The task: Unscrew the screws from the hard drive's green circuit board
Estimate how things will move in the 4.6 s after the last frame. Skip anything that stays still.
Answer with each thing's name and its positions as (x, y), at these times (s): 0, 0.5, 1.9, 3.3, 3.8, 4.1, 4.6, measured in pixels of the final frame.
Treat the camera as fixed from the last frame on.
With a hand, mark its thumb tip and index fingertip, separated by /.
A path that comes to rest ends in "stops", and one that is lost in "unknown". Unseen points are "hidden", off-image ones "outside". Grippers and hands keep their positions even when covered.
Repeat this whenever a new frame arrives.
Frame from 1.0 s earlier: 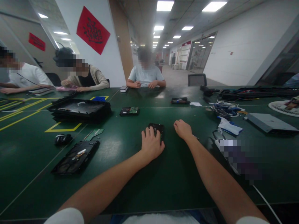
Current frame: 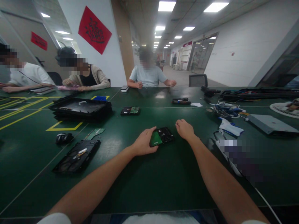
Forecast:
yellow and black screwdriver: (197, 137) hidden hidden (182, 129) (174, 129) (172, 130) (173, 131)
left hand: (157, 147)/(157, 127) (158, 149)/(156, 128) (156, 145)/(154, 129) (151, 141)/(151, 129) (157, 145)/(154, 130) (157, 141)/(159, 137) (157, 141)/(158, 140)
right hand: (177, 124)/(176, 125) (183, 124)/(184, 125) (182, 126)/(183, 126) (181, 127)/(182, 127) (171, 127)/(171, 128) (169, 130)/(170, 130) (170, 132)/(171, 132)

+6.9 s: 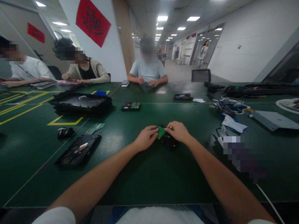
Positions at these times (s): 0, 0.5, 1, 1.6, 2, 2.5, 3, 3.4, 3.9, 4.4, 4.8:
yellow and black screwdriver: (171, 128) (180, 129) (182, 128) (181, 129) (179, 126) (183, 123) (183, 113) (174, 116) (176, 114) (174, 115) (172, 115)
left hand: (157, 134)/(160, 129) (157, 134)/(160, 129) (158, 136)/(160, 130) (160, 141)/(159, 132) (160, 143)/(157, 135) (157, 136)/(156, 134) (156, 137)/(160, 133) (156, 143)/(160, 132) (157, 144)/(160, 128) (158, 144)/(161, 129) (161, 145)/(161, 129)
right hand: (165, 128)/(168, 129) (174, 130)/(177, 131) (175, 129)/(177, 131) (174, 131)/(175, 133) (173, 127)/(175, 128) (180, 123)/(177, 121) (180, 113)/(184, 106) (172, 118)/(174, 108) (174, 118)/(176, 107) (173, 119)/(176, 107) (171, 119)/(175, 107)

